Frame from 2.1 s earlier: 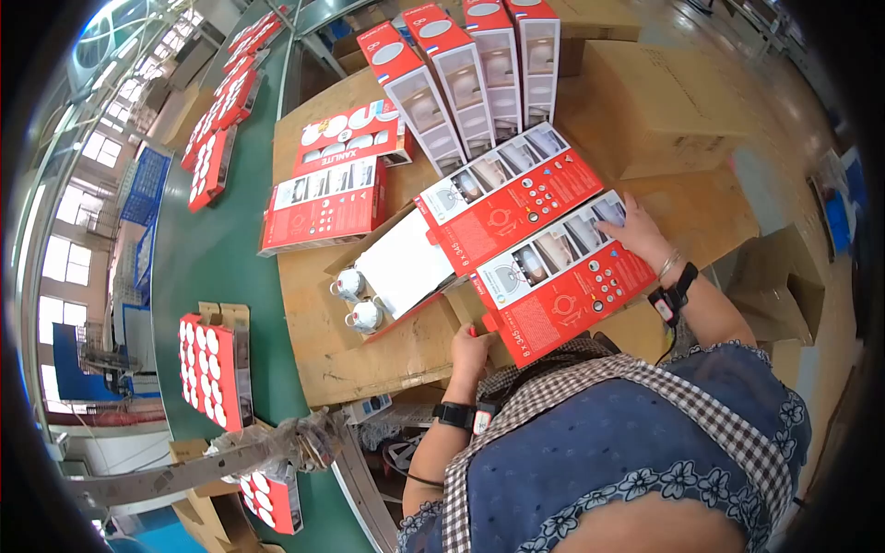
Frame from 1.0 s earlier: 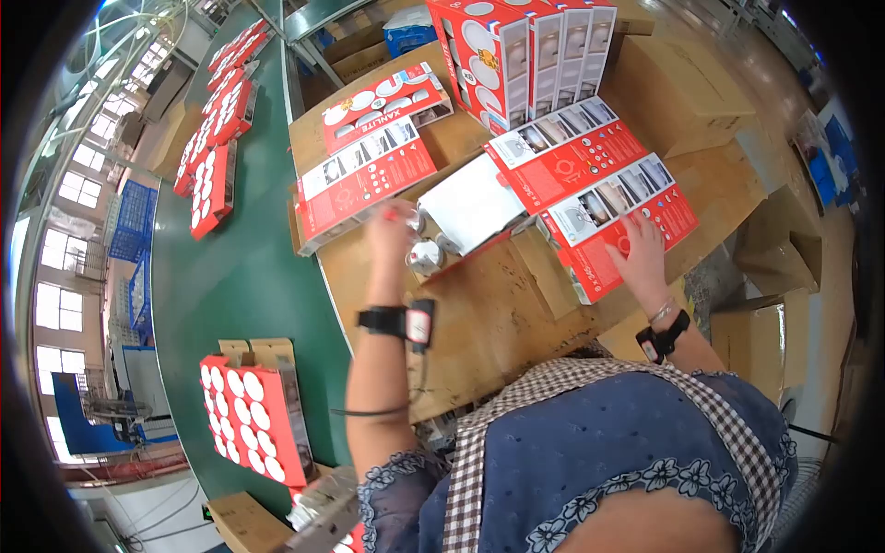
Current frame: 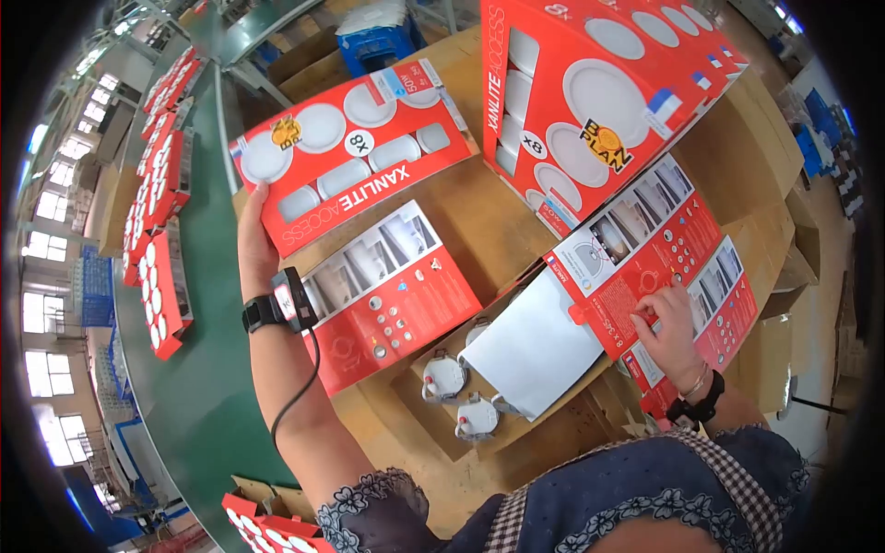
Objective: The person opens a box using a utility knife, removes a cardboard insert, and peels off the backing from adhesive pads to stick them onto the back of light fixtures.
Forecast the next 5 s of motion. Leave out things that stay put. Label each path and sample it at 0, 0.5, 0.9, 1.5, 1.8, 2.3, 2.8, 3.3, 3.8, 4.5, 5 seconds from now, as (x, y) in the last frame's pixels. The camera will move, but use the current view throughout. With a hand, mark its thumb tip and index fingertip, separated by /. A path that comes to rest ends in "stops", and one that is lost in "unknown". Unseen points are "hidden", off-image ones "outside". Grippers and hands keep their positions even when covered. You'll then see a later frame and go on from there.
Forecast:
red light fixture box: (354, 152) hidden (713, 360) (693, 382) (697, 350) (723, 303) (698, 323) (685, 328) (682, 338) (688, 342) (686, 350)
small red utility knife: hidden hidden (615, 520) (636, 428) (669, 442) (726, 466) (722, 456) (708, 463) (705, 467) (702, 471) (714, 470)
right hand: (639, 317)/(643, 307) (699, 492)/(804, 440) (750, 420)/(773, 418) (739, 384)/(775, 323) (764, 392)/(764, 321) (752, 410)/(798, 341) (722, 420)/(770, 371) (715, 415)/(762, 380) (712, 420)/(763, 388) (718, 423)/(765, 392) (717, 429)/(768, 398)

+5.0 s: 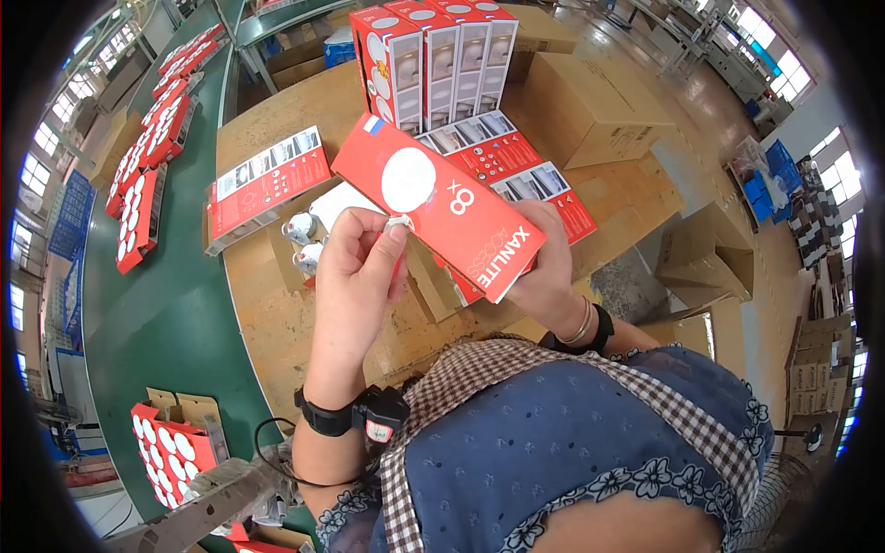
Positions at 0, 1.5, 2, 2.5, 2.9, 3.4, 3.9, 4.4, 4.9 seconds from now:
red light fixture box: (437, 205) (429, 243) (392, 271) (404, 262) (415, 266) (401, 255) (409, 257) (415, 234) (405, 226)
small red utility knife: (396, 229) (295, 234) (286, 246) (298, 237) (317, 227) (311, 225) (330, 188) (353, 149) (348, 194)
left hand: (398, 225)/(393, 232) (361, 231)/(321, 165) (332, 238)/(311, 222) (350, 240)/(320, 213) (378, 236)/(336, 204) (371, 235)/(331, 197) (383, 252)/(386, 186) (367, 146)/(377, 106) (350, 192)/(367, 157)
right hand: (474, 275)/(508, 206) (498, 254)/(479, 182) (409, 244)/(395, 224) (404, 243)/(397, 219) (436, 260)/(437, 240) (421, 269)/(405, 253) (428, 282)/(420, 274) (430, 283)/(416, 270) (406, 290)/(399, 270)

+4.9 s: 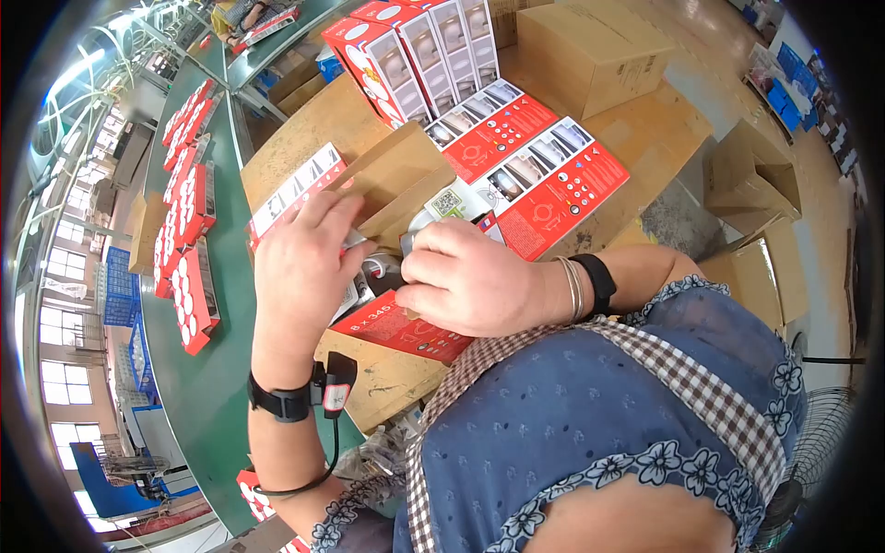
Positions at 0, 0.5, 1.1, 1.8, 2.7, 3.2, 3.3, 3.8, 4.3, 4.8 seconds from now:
red light fixture box: (398, 263) (411, 271) (567, 183) (634, 129) (663, 135) stops
red light fixture box: (378, 76) (378, 76) (378, 76) (378, 76) (378, 76) (342, 98) (334, 109) (310, 68) (334, 216) (330, 240)
red light fixture box: (425, 59) (425, 59) (425, 59) (425, 59) (425, 59) (369, 67) (356, 76) (401, 55) stops
small red utility knife: (348, 243) (313, 324) hidden hidden hidden hidden hidden hidden hidden (201, 297)
left hand: (350, 240)/(353, 207) (342, 297)/(327, 281) (429, 161)/(427, 157) (583, 145)/(583, 151) (290, 30)/(278, 46) (328, 38)/(307, 53) (306, 54)/(295, 64) (278, 32)/(264, 24) (198, 204)/(233, 112) (199, 293)/(207, 276)
right hand: (422, 310)/(409, 296) (516, 307)/(478, 221) (670, 139)/(664, 123) (686, 164)/(696, 173) (441, 91)/(438, 88) (432, 144)/(430, 141) (439, 149)/(437, 146) (431, 130)/(427, 111) (351, 242)/(305, 142) (331, 304)/(322, 222)

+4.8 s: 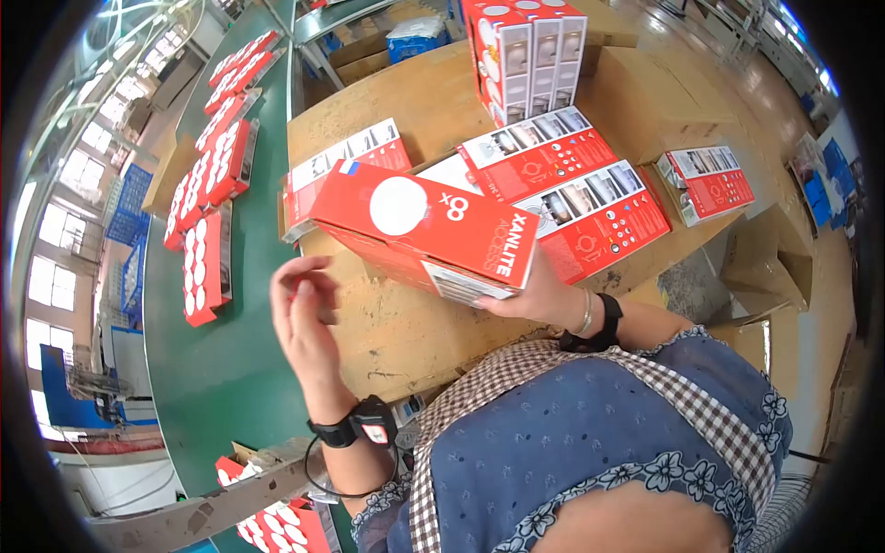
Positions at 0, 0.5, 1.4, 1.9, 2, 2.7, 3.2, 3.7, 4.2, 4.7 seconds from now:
red light fixture box: (429, 232) (440, 269) (422, 310) (422, 322) (423, 322) (431, 335) (437, 339) (438, 338) (439, 342) (451, 330)
small red utility knife: (304, 288) (358, 306) (367, 366) (364, 377) (365, 377) (374, 392) (383, 398) (384, 392) (381, 393) (371, 409)
left hand: (303, 283)/(315, 261) (349, 301)/(361, 284) (379, 360)/(359, 359) (375, 372)/(359, 371) (376, 372)/(360, 371) (382, 387)/(369, 387) (392, 392)/(376, 393) (393, 388)/(380, 388) (391, 393)/(381, 387) (383, 407)/(369, 399)
right hand: (476, 309)/(478, 221) (479, 360)/(479, 245) (463, 411)/(420, 354) (461, 422)/(417, 371) (464, 423)/(420, 372) (470, 431)/(427, 388) (477, 432)/(436, 394) (479, 426)/(438, 392) (484, 428)/(439, 394) (492, 423)/(453, 382)

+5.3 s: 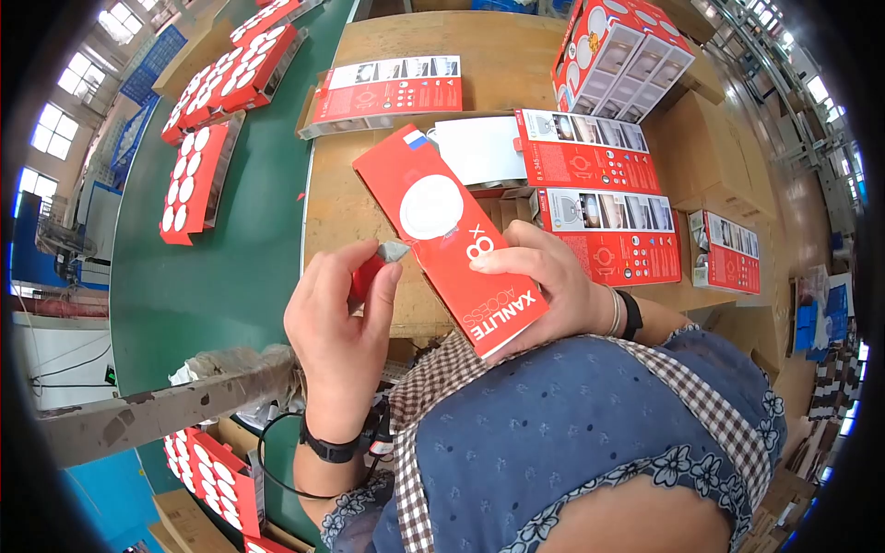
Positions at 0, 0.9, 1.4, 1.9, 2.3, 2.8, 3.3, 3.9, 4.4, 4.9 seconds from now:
red light fixture box: (449, 239) (454, 242) (468, 227) (483, 200) (494, 188) (489, 193) (496, 178) (484, 192) (504, 193) (540, 173)
small red utility knife: (375, 268) (386, 268) (399, 255) (408, 241) (429, 215) (430, 225) (426, 219) (442, 237) (411, 232) (456, 168)
left hand: (390, 266)/(367, 251) (400, 265)/(374, 258) (410, 254)/(389, 243) (436, 248)/(419, 234) (443, 216)/(424, 202) (448, 224)/(426, 218) (446, 217)/(424, 209) (460, 231)/(438, 225) (440, 226)/(411, 208) (474, 161)/(473, 140)
right hand: (489, 360)/(470, 262) (493, 360)/(477, 265) (523, 338)/(499, 244) (551, 293)/(511, 182) (531, 277)/(559, 154) (533, 259)/(553, 163) (536, 241)/(554, 146) (531, 254)/(545, 162) (564, 205)/(545, 123) (554, 189)/(554, 169)

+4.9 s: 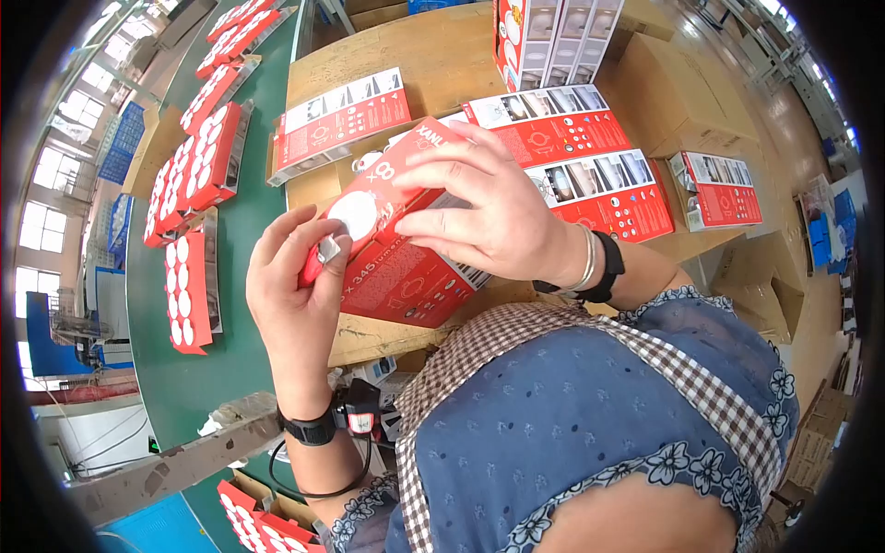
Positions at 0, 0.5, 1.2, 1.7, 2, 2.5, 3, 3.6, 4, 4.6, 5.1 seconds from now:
red light fixture box: (404, 232) (399, 229) (412, 224) (426, 231) (429, 222) (427, 225) (405, 225) (406, 238) (455, 229) (448, 233) (472, 224)
small red utility knife: (321, 257) (318, 252) (330, 230) (376, 259) (356, 226) (366, 207) (159, 279) (322, 204) (374, 207) (384, 195) (406, 176)
left hand: (338, 242)/(329, 224) (339, 229)/(333, 223) (347, 218)/(337, 197) (376, 265)/(374, 198) (346, 238)/(352, 175) (388, 217)/(373, 159) (170, 212)/(186, 220) (322, 213)/(309, 173) (367, 212)/(367, 183) (383, 198)/(375, 178) (396, 183)/(405, 156)
right hand: (422, 243)/(408, 229) (410, 237)/(400, 219) (442, 256)/(429, 226) (448, 262)/(451, 262) (457, 250)/(461, 249) (457, 265)/(469, 263) (447, 255)/(448, 247) (451, 262)/(450, 248) (475, 198)/(494, 187) (517, 168)/(483, 178) (551, 151)/(540, 142)

